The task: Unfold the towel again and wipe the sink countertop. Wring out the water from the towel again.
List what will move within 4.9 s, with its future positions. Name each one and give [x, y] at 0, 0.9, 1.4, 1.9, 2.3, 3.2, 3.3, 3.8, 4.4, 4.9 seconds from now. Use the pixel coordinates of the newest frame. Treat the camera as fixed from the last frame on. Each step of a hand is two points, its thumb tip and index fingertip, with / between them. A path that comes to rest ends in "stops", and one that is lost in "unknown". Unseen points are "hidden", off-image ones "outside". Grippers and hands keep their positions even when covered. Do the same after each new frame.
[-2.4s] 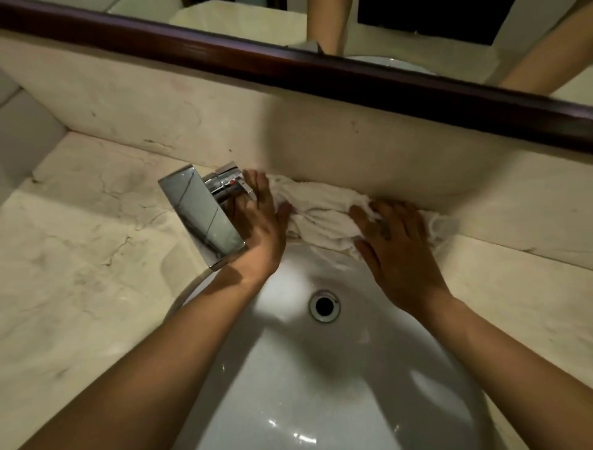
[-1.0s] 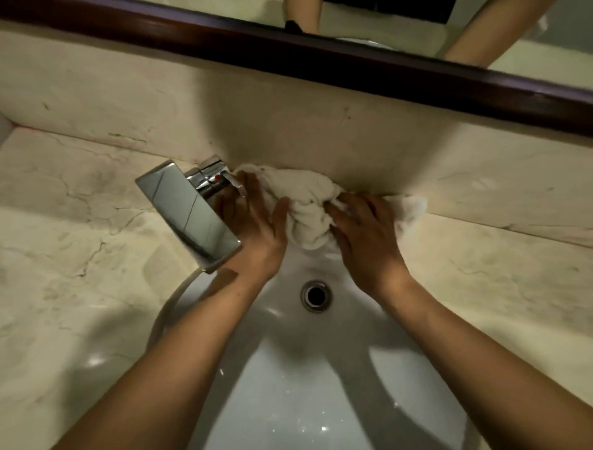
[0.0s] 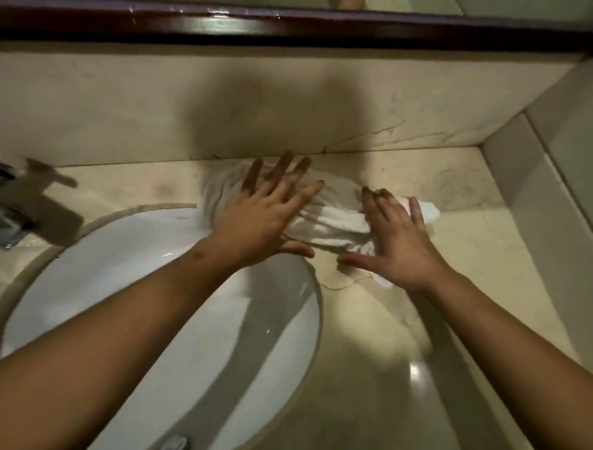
white towel with flower emblem: [329, 212] [151, 267] [130, 300] [108, 334] [160, 301] [111, 341] [140, 333] [154, 322] [39, 382] [166, 331]
left hand: [317, 252]/[317, 175] [86, 175]/[144, 192] unknown
right hand: [341, 253]/[364, 189] [115, 348]/[162, 231] unknown

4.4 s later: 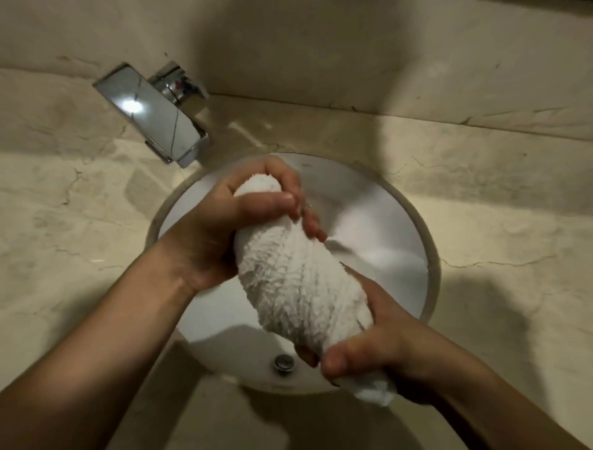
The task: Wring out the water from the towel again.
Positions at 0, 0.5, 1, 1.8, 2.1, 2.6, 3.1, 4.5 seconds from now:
white towel with flower emblem: [301, 283] [285, 267] [281, 269] [286, 296] [283, 293] [276, 285] [276, 305] [210, 316]
left hand: [308, 221]/[302, 208] [277, 225]/[285, 207] [289, 209]/[281, 223] [280, 215]/[285, 208] [303, 228]/[289, 232] [269, 232]/[273, 249] [301, 241]/[314, 234] [154, 270]/[171, 242]
right hand: [315, 388]/[287, 283] [270, 300]/[290, 271] [270, 311]/[295, 261] [301, 388]/[258, 344] [255, 348]/[263, 307] [250, 314]/[273, 298] [247, 362]/[257, 340] [291, 338]/[291, 382]

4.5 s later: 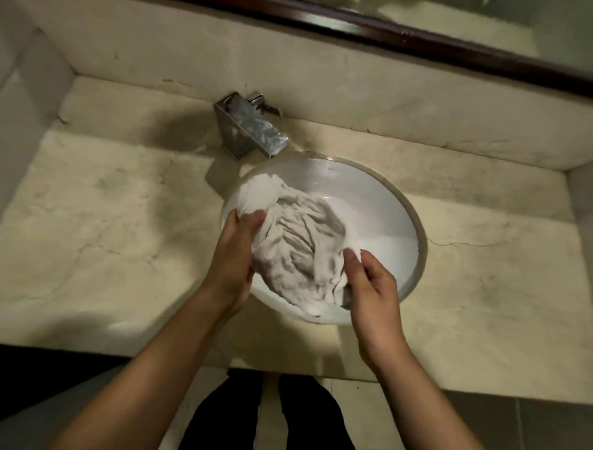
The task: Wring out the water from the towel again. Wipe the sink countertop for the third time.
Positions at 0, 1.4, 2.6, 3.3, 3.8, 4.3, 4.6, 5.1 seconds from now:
white towel with flower emblem: [296, 243] [197, 291] [368, 350] [490, 307] [505, 200] [477, 187] [383, 159] [325, 148]
left hand: [265, 214]/[266, 203] [136, 246]/[134, 238] [327, 348]/[316, 310] [471, 308]/[447, 273] [497, 189]/[475, 165] [466, 175]/[450, 156] [366, 151]/[348, 139] [298, 131]/[278, 127]
right hand: [348, 253]/[346, 280] [138, 331]/[147, 289] [396, 342]/[424, 325] [507, 302]/[541, 308] [522, 195]/[550, 193] [497, 180]/[522, 174] [400, 156]/[430, 150] [337, 143]/[369, 134]

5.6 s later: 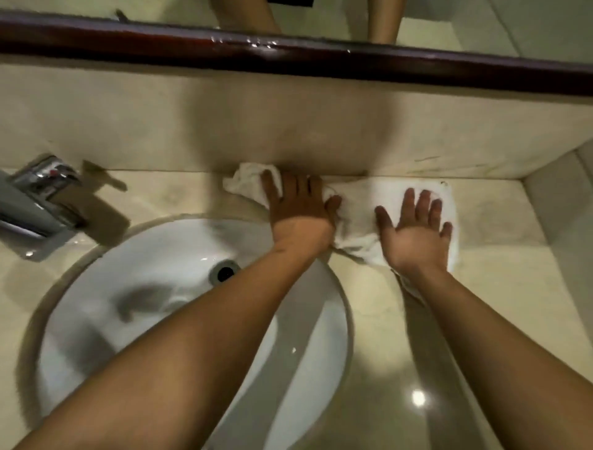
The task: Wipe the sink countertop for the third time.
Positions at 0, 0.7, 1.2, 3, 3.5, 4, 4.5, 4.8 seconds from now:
white towel with flower emblem: [359, 218] outside outside outside outside outside outside outside
left hand: [329, 203]/[305, 192] outside outside outside outside outside outside outside
right hand: [383, 210]/[415, 191] outside/[457, 397] outside outside unknown

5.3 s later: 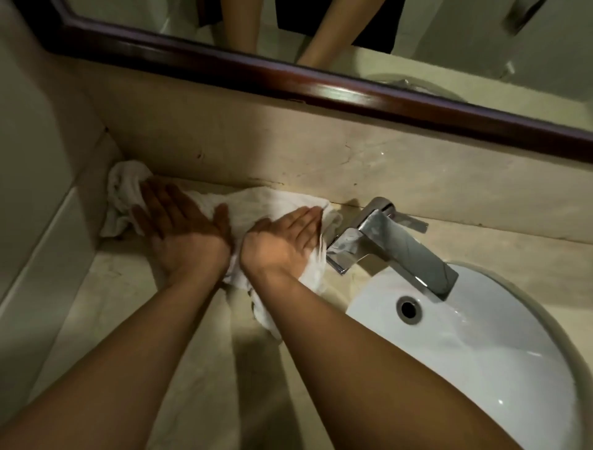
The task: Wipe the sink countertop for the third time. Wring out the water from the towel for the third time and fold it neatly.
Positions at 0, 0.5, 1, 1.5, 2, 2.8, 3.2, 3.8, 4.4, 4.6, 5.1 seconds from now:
white towel with flower emblem: [237, 227] [254, 219] [245, 326] [270, 382] [279, 395] outside outside outside [522, 364] outside outside
left hand: [215, 205]/[158, 190] [235, 193]/[183, 175] [224, 298]/[164, 275] [257, 420]/[243, 326] outside/[257, 338] outside outside outside [522, 296]/[502, 304] outside/[562, 303] outside
right hand: [271, 220]/[311, 209] [281, 212]/[322, 203] [267, 323]/[292, 277] [283, 448]/[298, 314] outside/[311, 342] outside outside outside [499, 425]/[521, 332] outside/[575, 384] outside/[589, 426]

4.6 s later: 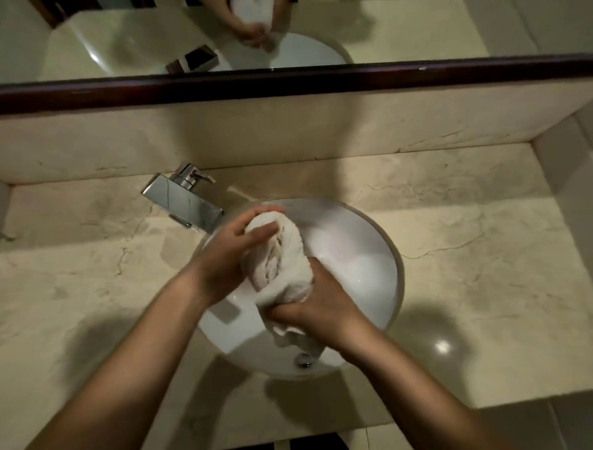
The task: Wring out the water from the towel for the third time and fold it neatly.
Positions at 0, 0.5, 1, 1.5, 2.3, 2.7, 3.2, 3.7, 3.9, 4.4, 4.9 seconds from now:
white towel with flower emblem: [283, 274] [296, 289] [283, 292] [262, 285] hidden hidden hidden hidden hidden hidden hidden
left hand: [284, 222]/[283, 213] [310, 244]/[307, 238] [271, 259]/[279, 253] [196, 214]/[192, 200] unknown
right hand: [265, 309]/[279, 268] [271, 328]/[283, 292] [264, 320]/[294, 290] [304, 342]/[316, 279] unknown

